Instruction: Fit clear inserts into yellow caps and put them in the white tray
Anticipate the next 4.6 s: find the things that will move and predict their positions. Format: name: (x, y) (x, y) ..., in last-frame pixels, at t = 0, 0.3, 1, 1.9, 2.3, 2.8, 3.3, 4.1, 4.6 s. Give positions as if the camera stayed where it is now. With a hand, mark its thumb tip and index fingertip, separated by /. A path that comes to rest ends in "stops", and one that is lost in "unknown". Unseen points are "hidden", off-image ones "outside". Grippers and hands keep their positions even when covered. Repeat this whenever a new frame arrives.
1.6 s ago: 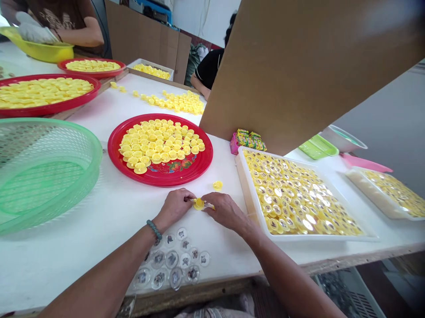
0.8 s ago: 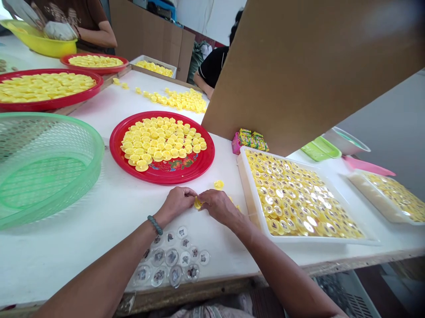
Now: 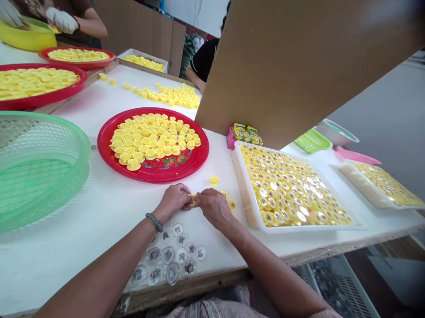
yellow cap: (214, 180) (214, 180) (185, 195) (184, 195) (184, 194) (183, 197) (182, 200) (187, 197) (190, 196)
clear printed insert: hidden hidden hidden (199, 197) (198, 197) (200, 196) (188, 190) (198, 194) (192, 194)
left hand: (194, 199)/(190, 194) (200, 199)/(194, 196) (188, 198)/(191, 190) (198, 195)/(194, 200) (196, 199)/(192, 193) (195, 196)/(200, 195) (187, 187)/(184, 194) (184, 200)/(191, 194) (185, 196)/(190, 195)
right hand: (199, 200)/(198, 203) (201, 203)/(201, 205) (195, 202)/(186, 199) (205, 197)/(205, 190) (203, 196)/(199, 190) (203, 195)/(202, 191) (191, 196)/(186, 187) (199, 200)/(198, 193) (192, 199)/(190, 193)

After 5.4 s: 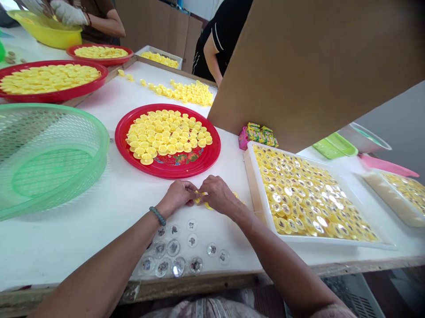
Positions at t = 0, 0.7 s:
bunch of yellow caps with inserts: (210, 205) (225, 205)
left hand: (203, 195)/(199, 193) (213, 205)/(206, 187)
right hand: (200, 197)/(199, 195) (234, 204)/(237, 184)

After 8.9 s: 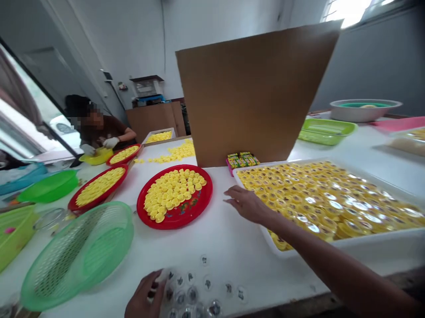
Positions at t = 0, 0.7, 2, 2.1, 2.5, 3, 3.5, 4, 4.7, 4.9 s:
handful of yellow caps: (163, 210) (165, 205) (169, 208) (169, 209) (171, 208) (198, 220) (212, 225) stops
left hand: (163, 274)/(160, 267) (161, 219)/(155, 209) (170, 218)/(164, 203) (170, 217)/(165, 203) (169, 216)/(167, 202) (194, 227)/(190, 210) (211, 241)/(205, 217) (200, 245)/(199, 235) (202, 252)/(207, 242) (204, 251)/(207, 245)
right hand: (229, 200)/(224, 195) (176, 208)/(175, 200) (172, 216)/(170, 203) (171, 215)/(171, 203) (173, 215)/(174, 203) (199, 226)/(197, 211) (217, 232)/(212, 213) (208, 263)/(201, 259) (218, 267)/(213, 267) (219, 258)/(215, 252)

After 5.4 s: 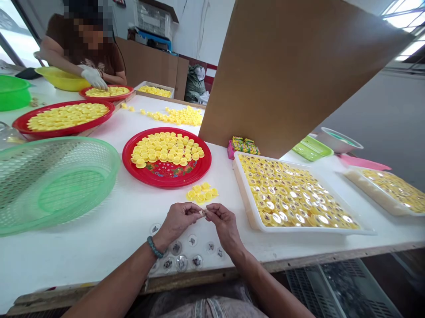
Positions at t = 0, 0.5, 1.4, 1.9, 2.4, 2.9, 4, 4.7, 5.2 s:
yellow cap: (202, 213) (197, 213) (203, 215) (201, 216) (202, 214) (232, 210) stops
clear printed insert: (205, 212) (198, 212) (204, 213) (202, 214) (203, 213) (232, 209) stops
yellow cap: hidden hidden hidden hidden hidden (193, 198) (197, 210) (194, 211) (201, 219)
clear printed insert: hidden hidden hidden hidden hidden (192, 240) (200, 213) (210, 216) (202, 217)
left hand: (203, 214)/(203, 212) (199, 215)/(198, 219) (198, 214)/(204, 214) (198, 214)/(203, 215) (205, 214)/(201, 213) (195, 202)/(193, 191) (201, 209)/(198, 212) (196, 213)/(200, 205) (195, 217)/(203, 209)
right hand: (206, 212)/(206, 208) (202, 221)/(195, 212) (206, 218)/(203, 215) (205, 218)/(206, 219) (204, 216)/(205, 217) (202, 236)/(196, 234) (200, 216)/(202, 208) (208, 222)/(208, 213) (205, 221)/(198, 215)

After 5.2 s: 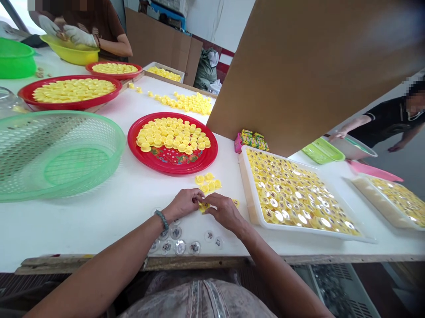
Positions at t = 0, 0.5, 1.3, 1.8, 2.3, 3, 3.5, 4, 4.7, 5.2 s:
yellow cap: (203, 208) (203, 207) (217, 206) (222, 203) (226, 200) (226, 200) hidden hidden hidden hidden
clear printed insert: (205, 206) (205, 205) (218, 204) (222, 202) (226, 200) (226, 200) hidden hidden hidden hidden
yellow cap: hidden hidden hidden (201, 188) (202, 194) (201, 201) (202, 201) (202, 201) stops
clear printed insert: hidden hidden (210, 235) (210, 235) (213, 225) (216, 210) (209, 196) (208, 197) (207, 195) (204, 194)
left hand: (197, 205)/(206, 199) (200, 205)/(206, 195) (208, 203)/(204, 199) (201, 197)/(202, 184) (204, 200)/(206, 190) (206, 197)/(208, 195) (209, 196)/(207, 197) (207, 195)/(205, 195) (205, 192)/(203, 191) (201, 190)/(201, 192)
right hand: (207, 210)/(200, 203) (206, 209)/(201, 208) (218, 209)/(217, 205) (206, 198)/(201, 200) (209, 239)/(207, 241) (215, 214)/(215, 210) (211, 195)/(212, 195) (212, 195)/(210, 199) (205, 197)/(208, 188) (206, 198)/(203, 188)

